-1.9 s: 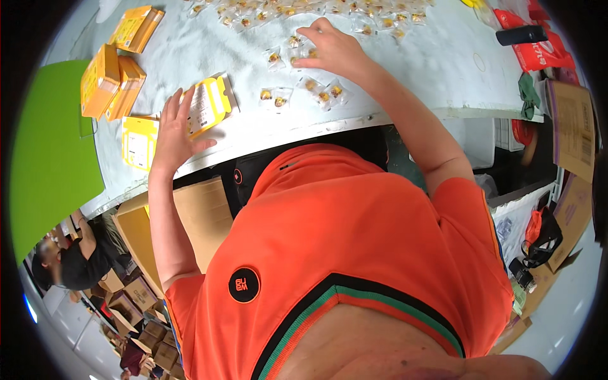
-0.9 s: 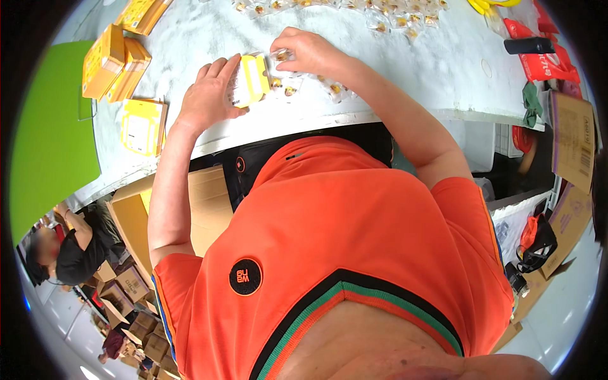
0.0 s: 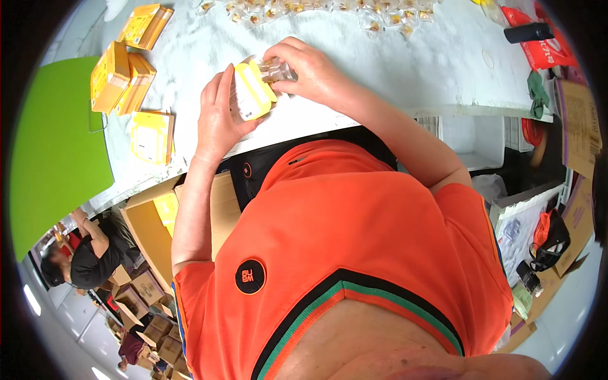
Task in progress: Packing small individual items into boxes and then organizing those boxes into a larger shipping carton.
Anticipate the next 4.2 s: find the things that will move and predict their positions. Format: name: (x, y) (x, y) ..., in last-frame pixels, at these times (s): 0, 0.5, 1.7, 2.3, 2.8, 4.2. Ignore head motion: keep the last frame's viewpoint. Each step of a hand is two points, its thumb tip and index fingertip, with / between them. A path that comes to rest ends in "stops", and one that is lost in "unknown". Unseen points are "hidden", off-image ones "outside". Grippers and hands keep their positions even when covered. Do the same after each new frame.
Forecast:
yellow and white candy box: (251, 90) (251, 80) (256, 86) (261, 82) (224, 76) (260, 105)
bunch of clear-wrapped candies: (275, 71) (262, 50) hidden hidden hidden hidden
bunch of clear-wrapped candies: (332, 88) (332, 88) hidden hidden (252, 67) hidden
left hand: (256, 117)/(232, 66) (270, 103)/(222, 56) (272, 106)/(226, 64) (287, 101)/(234, 61) (284, 92)/(200, 64) (240, 76)/(246, 65)
right hand: (276, 85)/(266, 60) (268, 59)/(253, 43) (302, 27)/(298, 29) (274, 39)/(268, 29) (286, 76)/(284, 37) (286, 59)/(291, 67)

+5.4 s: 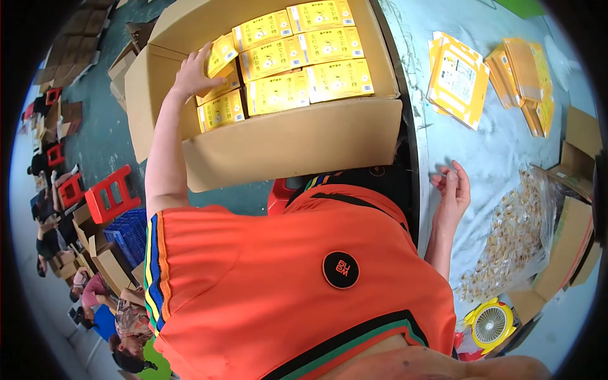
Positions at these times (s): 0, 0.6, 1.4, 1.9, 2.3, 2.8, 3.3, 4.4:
yellow and white candy box: (220, 54) (215, 47) (203, 55) stops
yellow and white candy box: (459, 79) (459, 79) (459, 79) (456, 81) (448, 73) (452, 72) (474, 87) (475, 140)
left hand: (221, 81)/(211, 42) (207, 66)/(202, 40) (198, 81)/(196, 62) (350, 62)/(359, 43) (427, 91)/(425, 66) (424, 89)/(425, 59) (444, 105)/(442, 77) (467, 148)/(469, 140)
right hand: (451, 172)/(452, 162) (447, 176)/(446, 167) (448, 136)/(456, 127) (424, 103)/(445, 89) (461, 89)/(477, 88) (467, 93)/(492, 90) (492, 126)/(516, 119) (498, 151)/(522, 146)

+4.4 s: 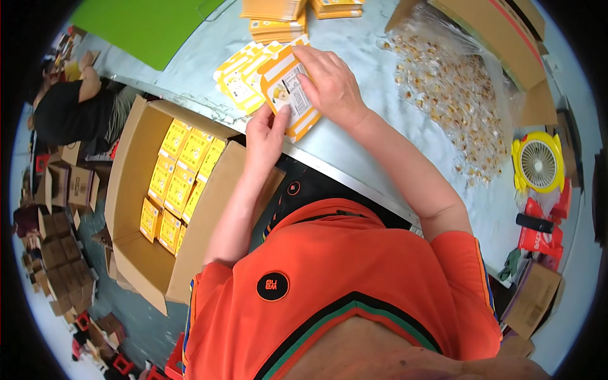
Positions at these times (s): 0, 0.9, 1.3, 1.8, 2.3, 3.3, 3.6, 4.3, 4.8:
yellow and white candy box: (291, 93) (391, 164) (392, 178) (371, 164) (338, 175) (361, 163) (361, 169) (347, 134) (360, 149)
left hand: (285, 107)/(287, 99) (373, 180)/(392, 146) (377, 189)/(408, 157) (350, 183)/(371, 146) (323, 195)/(344, 148) (346, 135)/(345, 134) (349, 133)/(352, 123) (325, 125)/(309, 112) (341, 170)/(382, 133)
right hand: (302, 76)/(298, 48) (420, 149)/(423, 146) (419, 158)/(422, 148) (401, 168)/(417, 138) (364, 155)/(357, 143) (387, 142)/(384, 134) (385, 140)/(381, 144) (403, 93)/(412, 79) (396, 153)/(401, 132)

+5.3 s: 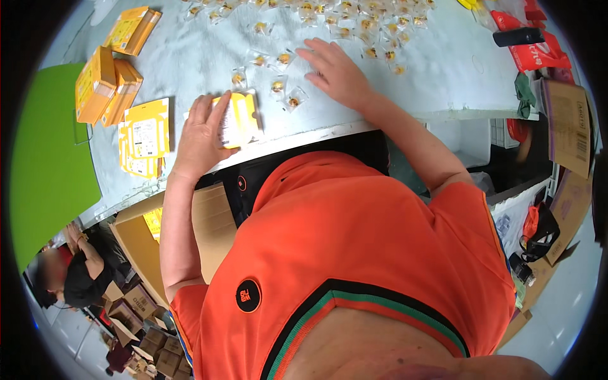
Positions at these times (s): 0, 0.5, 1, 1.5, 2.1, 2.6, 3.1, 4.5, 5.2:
yellow and white candy box: (235, 120) (216, 125) (211, 139) (215, 138) (207, 148) stops
bunch of clear-wrapped candies: (273, 76) (273, 76) (263, 77) (256, 81) (254, 84) (254, 84) (254, 84) (249, 93) (249, 91)
left hand: (228, 148)/(227, 93) (219, 157)/(196, 104) (218, 168)/(188, 121) (223, 168)/(192, 120) (217, 176)/(183, 132) stops
right hand: (308, 77)/(301, 54) (300, 69)/(286, 56) (263, 57)/(255, 45) (283, 99)/(277, 82) (287, 80)/(280, 71) (271, 58)/(260, 50) (290, 68)/(283, 58) (275, 110)/(268, 93) (275, 63)/(273, 53)

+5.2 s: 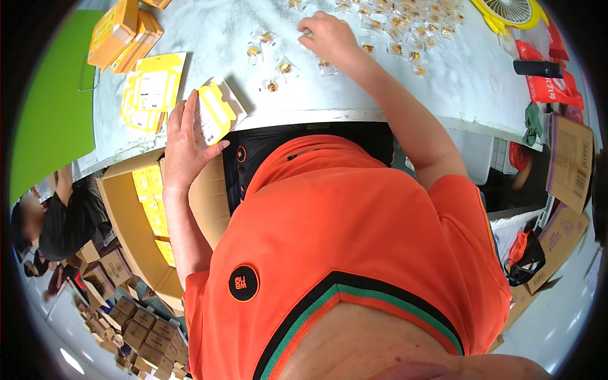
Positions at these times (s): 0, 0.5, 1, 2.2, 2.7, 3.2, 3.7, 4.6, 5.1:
yellow and white candy box: (217, 111) (215, 111) (215, 103) (210, 109) (211, 110) (211, 108) (211, 106) (232, 81) (245, 74)
bunch of clear-wrapped candies: hidden hidden (325, 62) (345, 60) (345, 60) (343, 61) (338, 64) (289, 70) (305, 80)
left hand: (220, 143)/(194, 91) (219, 141)/(196, 91) (217, 132)/(197, 84) (211, 140)/(192, 89) (212, 140)/(193, 88) (211, 138)/(193, 88) (209, 135)/(193, 87) (230, 110)/(224, 57) (242, 104)/(236, 50)
right hand: (301, 40)/(301, 30) (249, 86)/(241, 57) (319, 77)/(318, 58) (379, 47)/(371, 34) (382, 43)/(371, 30) (367, 62)/(362, 46) (328, 81)/(343, 46) (287, 82)/(276, 42) (282, 72)/(264, 47)

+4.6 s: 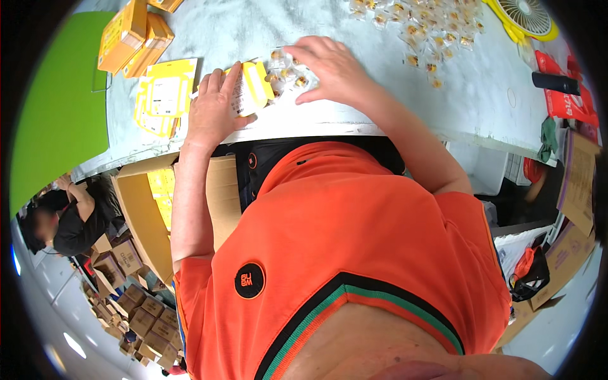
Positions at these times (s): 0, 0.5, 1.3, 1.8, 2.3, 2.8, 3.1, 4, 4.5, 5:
yellow and white candy box: (245, 88) (259, 81) (261, 80) (268, 73) (290, 36) (285, 45) (314, 55) (310, 76) (308, 82) (318, 89)
bunch of clear-wrapped candies: (281, 72) (285, 67) (285, 71) (285, 64) (292, 40) hidden hidden hidden hidden hidden
bunch of clear-wrapped candies: (303, 79) (320, 88) (316, 83) (293, 61) (298, 44) hidden hidden hidden hidden hidden
left hand: (244, 117)/(236, 64) (256, 111)/(249, 56) (257, 111)/(250, 56) (265, 102)/(255, 44) (324, 87)/(250, 16) (326, 76)/(245, 29) (293, 60)/(275, 36) (271, 47)/(270, 40) (267, 52)/(274, 52) (286, 52)/(293, 59)
right hand: (301, 91)/(290, 51) (297, 80)/(278, 53) (322, 96)/(314, 60) (294, 68)/(278, 42) (337, 62)/(346, 37) (309, 71)/(328, 44) (340, 47)/(351, 23) (331, 37)/(330, 39) (328, 47)/(324, 51) (330, 57)/(331, 62)

